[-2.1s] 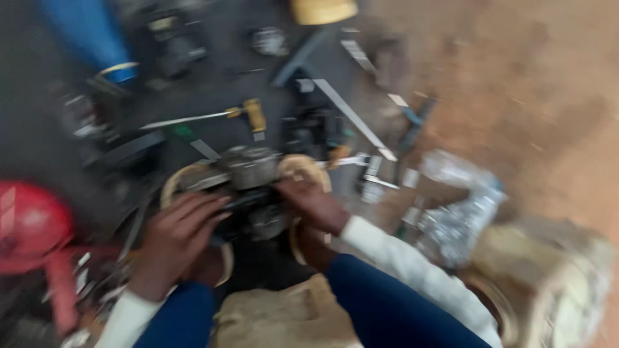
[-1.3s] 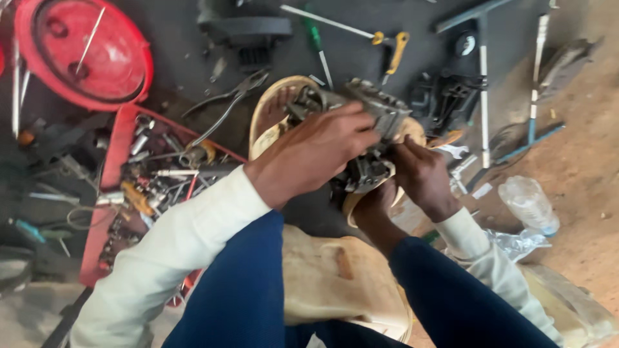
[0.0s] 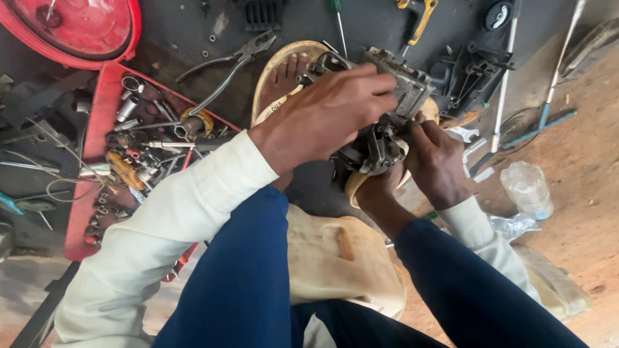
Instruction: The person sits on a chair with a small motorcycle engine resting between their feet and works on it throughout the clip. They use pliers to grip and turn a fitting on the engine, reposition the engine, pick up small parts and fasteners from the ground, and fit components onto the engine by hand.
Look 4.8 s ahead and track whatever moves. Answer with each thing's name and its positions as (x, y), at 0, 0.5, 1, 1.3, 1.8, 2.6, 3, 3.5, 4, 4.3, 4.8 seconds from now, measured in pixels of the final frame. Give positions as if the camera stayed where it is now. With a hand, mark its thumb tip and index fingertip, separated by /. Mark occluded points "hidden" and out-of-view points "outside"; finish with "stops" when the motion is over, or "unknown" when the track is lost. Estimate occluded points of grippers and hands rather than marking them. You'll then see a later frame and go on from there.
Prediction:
small grey metal engine: (375, 114) (382, 96) (375, 101) (370, 104) (364, 106) (362, 106) (361, 108) (356, 105) (373, 103) (372, 101) (373, 108)
short black rubber hose: hidden hidden hidden (372, 98) (372, 100) (369, 99) (366, 95) (375, 104) (384, 113) stops
left hand: (354, 128)/(379, 110) (362, 124)/(390, 103) (337, 123)/(371, 97) (349, 131)/(361, 58) (350, 129)/(359, 57) (346, 128)/(358, 57) (346, 126)/(356, 57) (340, 122)/(350, 59) (334, 121)/(342, 58) (333, 119)/(338, 55) (339, 122)/(343, 60)
right hand: (411, 138)/(405, 126) (382, 137)/(394, 109) (385, 117)/(385, 102) (388, 114)/(389, 100) (390, 112)/(390, 101) (380, 115)/(383, 97) (372, 107)/(379, 93) (354, 105)/(365, 90) (493, 119)/(498, 106) (458, 108)/(479, 81) (475, 129)/(478, 112)

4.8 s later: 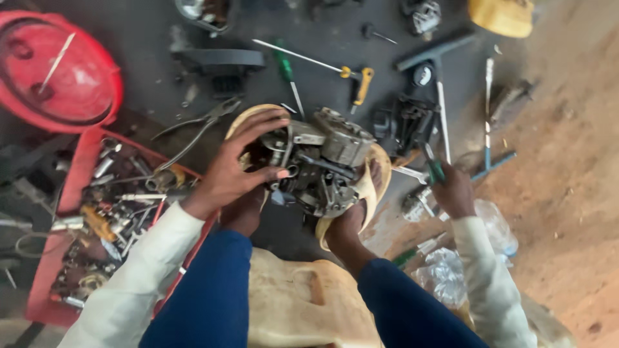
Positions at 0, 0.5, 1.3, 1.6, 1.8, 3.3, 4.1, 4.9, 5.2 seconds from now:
green-handled needle-nose pliers: (434, 167) (435, 213) (354, 196) (358, 198) (346, 199) (355, 192) (347, 187) (340, 197) (348, 193)
left hand: (287, 176)/(287, 123) (292, 182)/(291, 125) (301, 186)/(300, 130) (302, 186)/(301, 129) (303, 187)/(302, 132) stops
right hand: (430, 175)/(431, 160) (437, 241)/(422, 213) (375, 224)/(363, 218) (371, 221)/(369, 220) (355, 225)/(351, 211) (362, 219)/(362, 226) (353, 210)/(362, 218) (368, 218)/(346, 209) (369, 213)/(366, 228)

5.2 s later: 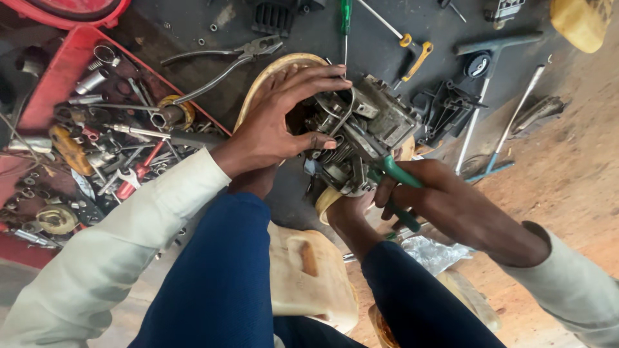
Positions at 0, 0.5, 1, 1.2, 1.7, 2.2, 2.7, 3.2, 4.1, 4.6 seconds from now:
right hand: (403, 192)/(389, 205) (415, 198)/(384, 208) (395, 207)/(386, 196) (402, 209)/(399, 194) (402, 203)/(408, 191) (405, 203)/(410, 189) (401, 197)/(404, 184) (404, 206)/(398, 183) (398, 199)/(394, 198) (415, 204)/(400, 175)

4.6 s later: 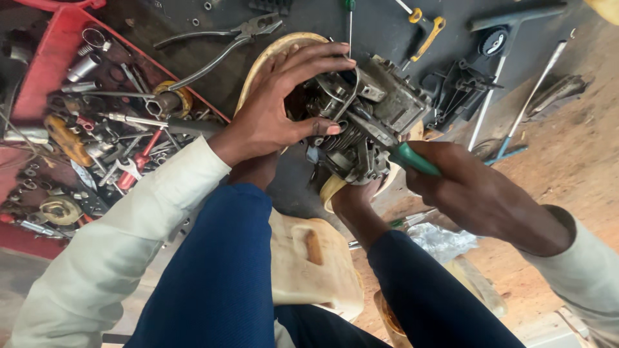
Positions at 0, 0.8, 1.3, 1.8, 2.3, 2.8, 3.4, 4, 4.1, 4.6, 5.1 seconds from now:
green-handled needle-nose pliers: (396, 149) (380, 140) (400, 171) (414, 149) (412, 153) (417, 141) (422, 140) (428, 134) (430, 133) (414, 134) (397, 133)
left hand: (338, 140)/(350, 67) (333, 137)/(345, 66) (338, 139)/(349, 67) (347, 121)/(351, 65) (343, 124)/(350, 67) (343, 125)/(351, 69) (343, 130)/(352, 67) (342, 130)/(351, 71) (341, 130)/(352, 71) (340, 131)/(348, 70) (333, 122)/(341, 62)
right hand: (420, 192)/(404, 162) (407, 177)/(399, 151) (428, 212)/(410, 191) (425, 174)/(423, 180) (430, 178)/(434, 168) (445, 165)/(436, 155) (453, 169)/(456, 164) (465, 161)/(461, 159) (464, 157)/(455, 148) (452, 162)/(452, 159) (430, 156)/(425, 148)

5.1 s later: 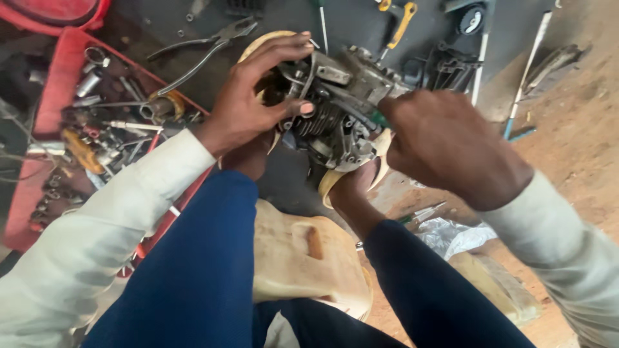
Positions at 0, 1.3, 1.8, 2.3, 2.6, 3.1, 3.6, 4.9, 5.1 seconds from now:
small grey metal engine: (334, 106) (332, 100) (326, 96) (334, 99) (333, 101) (334, 104) stops
green-handled needle-nose pliers: (375, 116) (410, 167) (408, 147) (424, 144) stops
short black rubber hose: (348, 106) (348, 106) (348, 106) (381, 122) (381, 120) (386, 121) (377, 123) (374, 125) (373, 126)
left hand: (312, 111)/(311, 52) (343, 129)/(362, 119) (364, 131)/(358, 125) (343, 123)/(382, 96) (346, 118)/(384, 96) (339, 121)/(387, 100) (342, 113)/(385, 98) (344, 114)/(380, 99) (343, 117)/(378, 102)
right hand: (409, 136)/(405, 129) (411, 196)/(406, 181) (390, 155)/(402, 140) (364, 133)/(360, 125) (365, 129)/(359, 124) (371, 140)/(379, 125) (368, 138)/(375, 128) stops

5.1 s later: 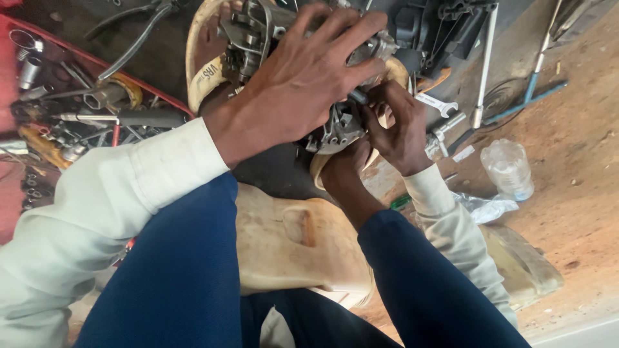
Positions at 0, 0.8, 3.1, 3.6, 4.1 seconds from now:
small grey metal engine: (314, 73) (328, 71) (327, 34) (328, 58) (325, 64)
short black rubber hose: (356, 96) (344, 89) (337, 22) (336, 73) (338, 77)
left hand: (328, 86)/(368, 64) (323, 83)/(332, 35) unknown
right hand: (364, 108)/(369, 97) (360, 112)/(369, 95) (371, 68)/(380, 58) (340, 131)/(356, 117) (348, 160)/(348, 126)

